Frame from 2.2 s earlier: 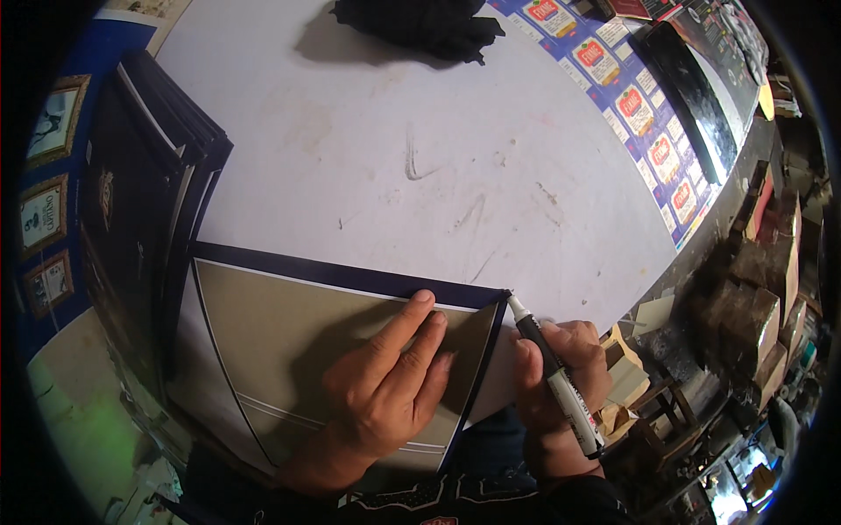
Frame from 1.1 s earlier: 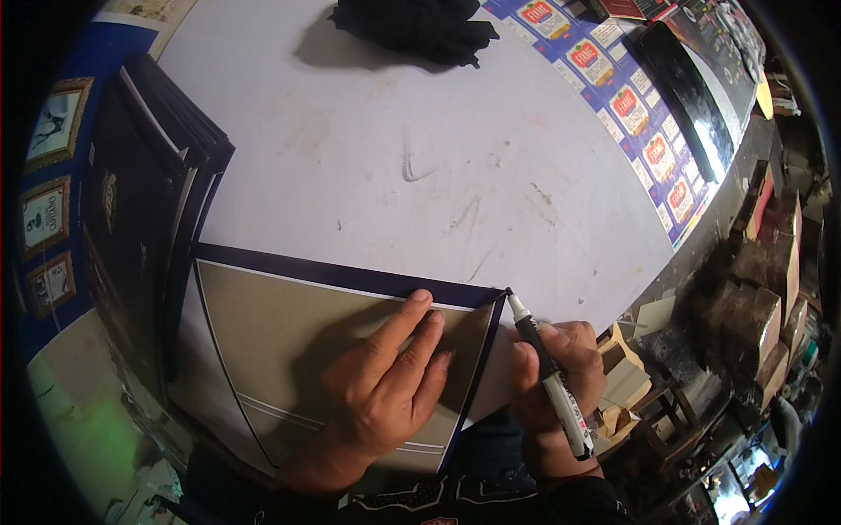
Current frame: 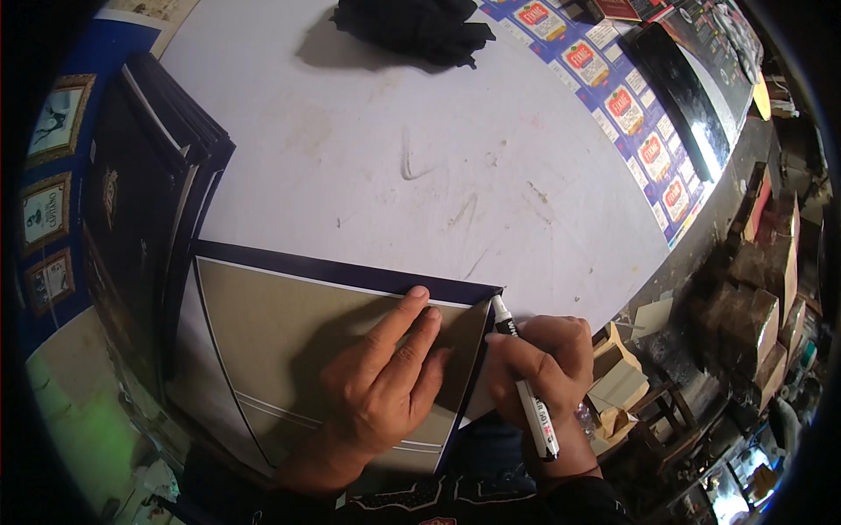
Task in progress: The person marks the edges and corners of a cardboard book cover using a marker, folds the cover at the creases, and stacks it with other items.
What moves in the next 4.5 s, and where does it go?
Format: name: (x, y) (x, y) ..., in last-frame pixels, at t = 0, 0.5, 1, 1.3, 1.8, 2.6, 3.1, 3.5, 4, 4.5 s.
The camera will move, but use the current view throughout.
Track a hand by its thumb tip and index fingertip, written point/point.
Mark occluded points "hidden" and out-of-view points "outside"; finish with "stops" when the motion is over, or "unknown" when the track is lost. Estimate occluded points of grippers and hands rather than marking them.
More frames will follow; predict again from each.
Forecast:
whiteboard marker: (526, 385) (535, 384) (595, 239) (587, 255) (595, 267) (574, 344) (632, 266) (664, 150) (633, 164) (635, 168)
navy cardboard book cover: (332, 374) (331, 374) (327, 378) (321, 378) (327, 377) (321, 374) (327, 422) (333, 391) (343, 384) (341, 386)
left hand: (433, 345)/(431, 309) (434, 345)/(432, 309) (438, 343)/(435, 309) (436, 343)/(431, 308) (438, 342)/(433, 309) (432, 345)/(430, 309) (442, 338)/(436, 311) (366, 382)/(345, 367) stops
right hand: (489, 363)/(492, 341) (498, 352)/(506, 335) (521, 277)/(539, 263) (507, 285)/(529, 270) (508, 286)/(533, 273) (511, 311)/(540, 301) (606, 239)/(603, 207) (639, 134)/(642, 94) (629, 154)/(597, 115) (625, 159)/(596, 125)

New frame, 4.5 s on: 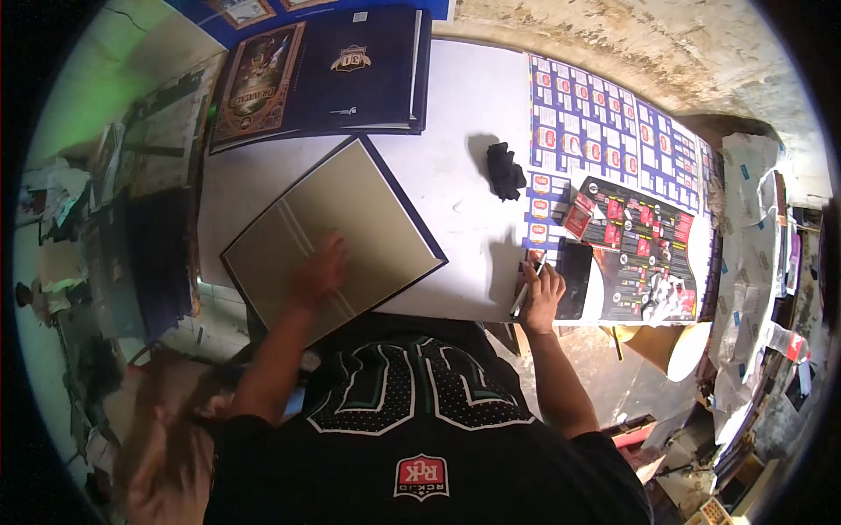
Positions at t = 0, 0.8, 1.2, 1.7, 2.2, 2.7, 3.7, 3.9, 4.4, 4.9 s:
whiteboard marker: (527, 287) (502, 237) (483, 228) (459, 210) (451, 184) (626, 277) (530, 176) (448, 42) (333, 153) (156, 242)
navy cardboard book cover: (328, 249) (349, 241) (354, 240) (342, 248) (309, 284) (303, 215) (333, 166) (316, 74) (303, 77) (303, 77)
navy cardboard book cover: (135, 266) (135, 266) (135, 266) (135, 266) (135, 266) (135, 266) (135, 266) (135, 266) (135, 266) (96, 294)
left hand: (346, 259)/(344, 244) (264, 316)/(275, 317) (266, 303)/(278, 310) (260, 311)/(257, 299) (174, 325)/(172, 315) (103, 275)/(99, 274) (178, 228)/(178, 218) (179, 136)/(173, 138) (147, 346)/(143, 340) (146, 326)/(129, 317)
right hand: (527, 282)/(526, 259) (484, 222)/(486, 194) (472, 221)/(470, 202) (433, 214)/(446, 184) (447, 208)/(449, 173) (585, 263)/(613, 250) (496, 159)/(496, 154) (453, 30)/(465, 30) (308, 147)/(308, 135) (144, 250)/(145, 228)

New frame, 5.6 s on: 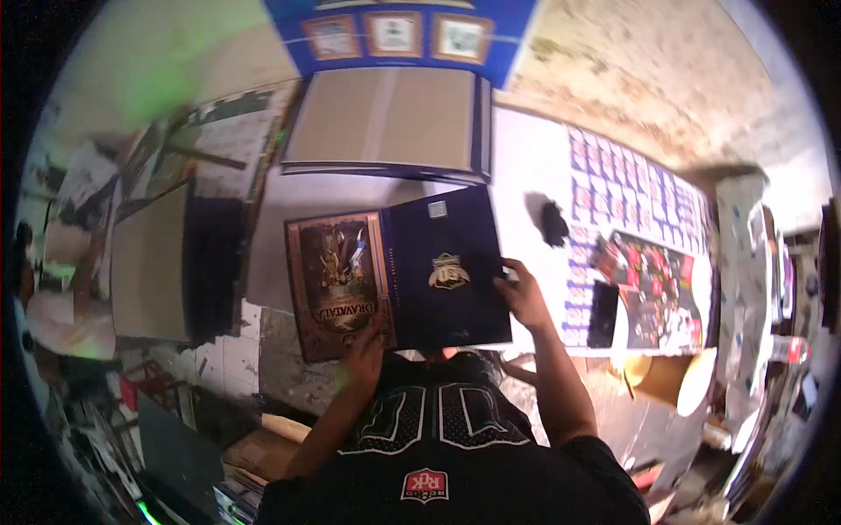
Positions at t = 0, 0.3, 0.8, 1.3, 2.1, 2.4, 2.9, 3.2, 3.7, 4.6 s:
whiteboard marker: (426, 292) (496, 309) (404, 259) (416, 252) (415, 265) (415, 263) (419, 252) (399, 243) (411, 229) (319, 217)
navy cardboard book cover: (392, 276) (410, 277) (404, 275) (401, 272) (404, 272) (403, 268) (408, 272) (407, 269) (409, 272) (397, 274)
black cloth: (553, 222) (553, 222) (556, 218) (497, 323) (505, 258) (508, 268) (497, 219) (466, 307) (490, 325) (461, 281)
left hand: (379, 347)/(375, 334) (445, 322)/(443, 310) (409, 269)/(404, 268) (416, 261)/(410, 263) (413, 271)/(407, 266) (413, 269)/(406, 264) (418, 262)/(411, 260) (407, 254)/(405, 255) (416, 247)/(411, 255) (331, 231)/(338, 236)
right hand: (497, 281)/(501, 262) (498, 316)/(496, 281) (546, 222)/(553, 200) (483, 320)/(490, 297) (495, 269)/(492, 246) (494, 276)/(490, 252) (486, 236)/(486, 213) (461, 319)/(473, 294) (463, 316)/(482, 297) (445, 285)/(462, 266)

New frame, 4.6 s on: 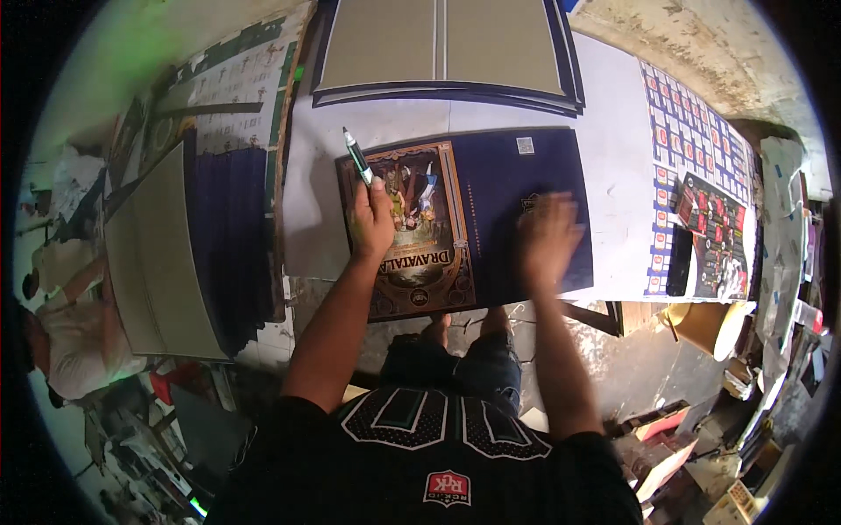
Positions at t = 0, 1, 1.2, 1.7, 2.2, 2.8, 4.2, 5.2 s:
whiteboard marker: (359, 161) (336, 183) (360, 171) (357, 182) (295, 170) (336, 148) (336, 176) (338, 152)
black cloth: (539, 223) (416, 204) (579, 177) (569, 161) (367, 193) (386, 280) (533, 204) (486, 272)
left hand: (379, 177)/(386, 182) (355, 192)/(370, 196) (373, 186)/(385, 192) (366, 193)/(371, 196) (314, 180)/(328, 182) (354, 164)/(353, 160) (353, 184)/(347, 181) (361, 169)/(363, 167)
right hand: (520, 228)/(538, 205) (423, 221)/(417, 189) (543, 173)/(570, 151) (543, 149)/(568, 129) (350, 242)/(339, 209) (380, 294)/(363, 266) (522, 215)/(528, 187) (466, 287)/(477, 259)

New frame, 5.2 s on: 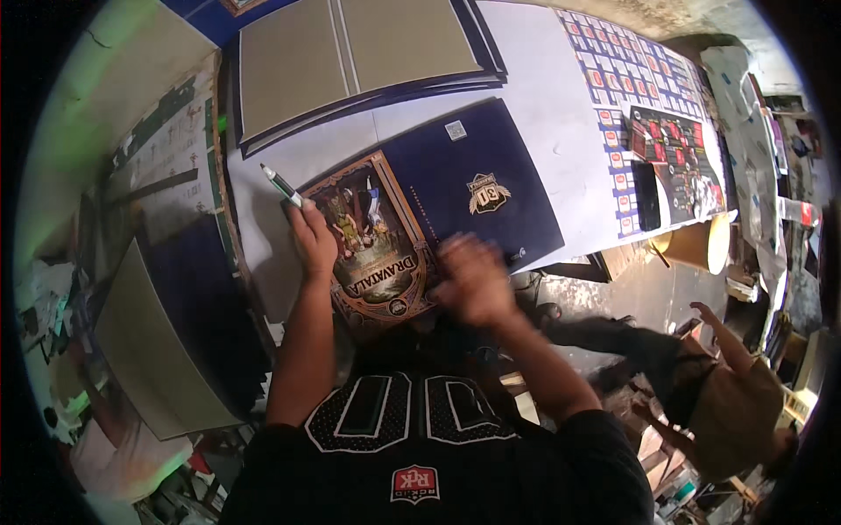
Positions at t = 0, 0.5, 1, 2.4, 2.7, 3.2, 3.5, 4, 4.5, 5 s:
whiteboard marker: (285, 189) (289, 180) (293, 186) (613, 190) (660, 145) (681, 128) (712, 128) (701, 169) (629, 116) (650, 114)
navy cardboard book cover: (423, 217) (428, 218) (427, 225) (428, 216) (467, 232) (532, 248) (542, 113) (573, 149) (489, 165) (482, 176)
black cloth: (457, 265) (547, 211) (534, 181) (630, 163) stops
left hand: (312, 199)/(314, 195) (314, 194)/(315, 192) (314, 200)/(317, 198) (483, 287)/(474, 254) (475, 276)/(466, 255) (312, 257)/(266, 201) (293, 130)/(315, 122) (421, 106)/(410, 122) (302, 116)/(314, 112) (276, 144)/(294, 144)
right hand: (443, 284)/(447, 254) (498, 206)/(507, 180) (500, 160)/(498, 148) (593, 186)/(599, 177) (636, 159)/(645, 117) (670, 123)/(676, 84) (705, 106)/(695, 99) (691, 153)/(682, 145) (642, 134)/(633, 124) (634, 109)/(624, 98)

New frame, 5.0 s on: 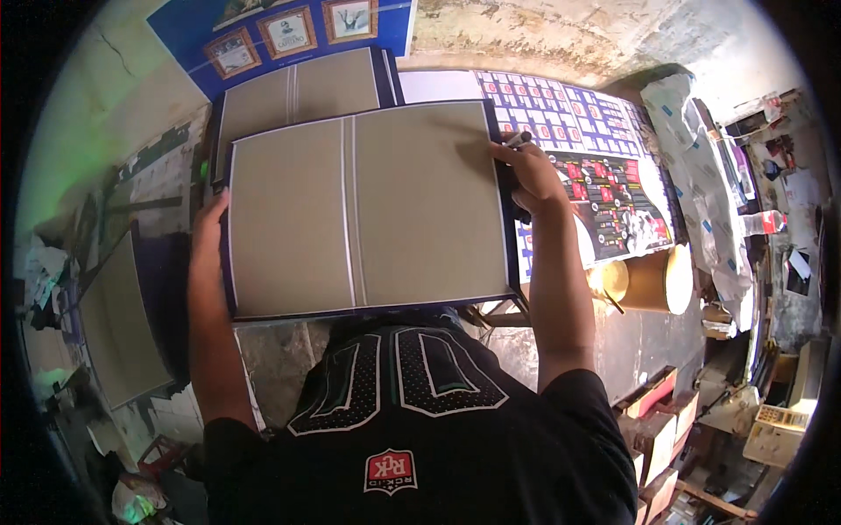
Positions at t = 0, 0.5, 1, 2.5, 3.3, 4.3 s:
whiteboard marker: (514, 142) (469, 159) (456, 107) (366, 188) (356, 351) (330, 321)
navy cardboard book cover: (357, 213) (372, 279) (353, 273) (248, 381) (255, 396) (254, 378)
left hand: (225, 186)/(239, 188) (267, 272)/(273, 277) (243, 245)/(239, 256) (250, 230)/(285, 309) (317, 323)/(338, 295) (316, 302)/(339, 270)
right hand: (493, 141)/(489, 134) (459, 165)/(461, 142) (421, 62)/(418, 94) (352, 280)/(309, 165) (338, 395)/(288, 347) (299, 372)/(259, 316)

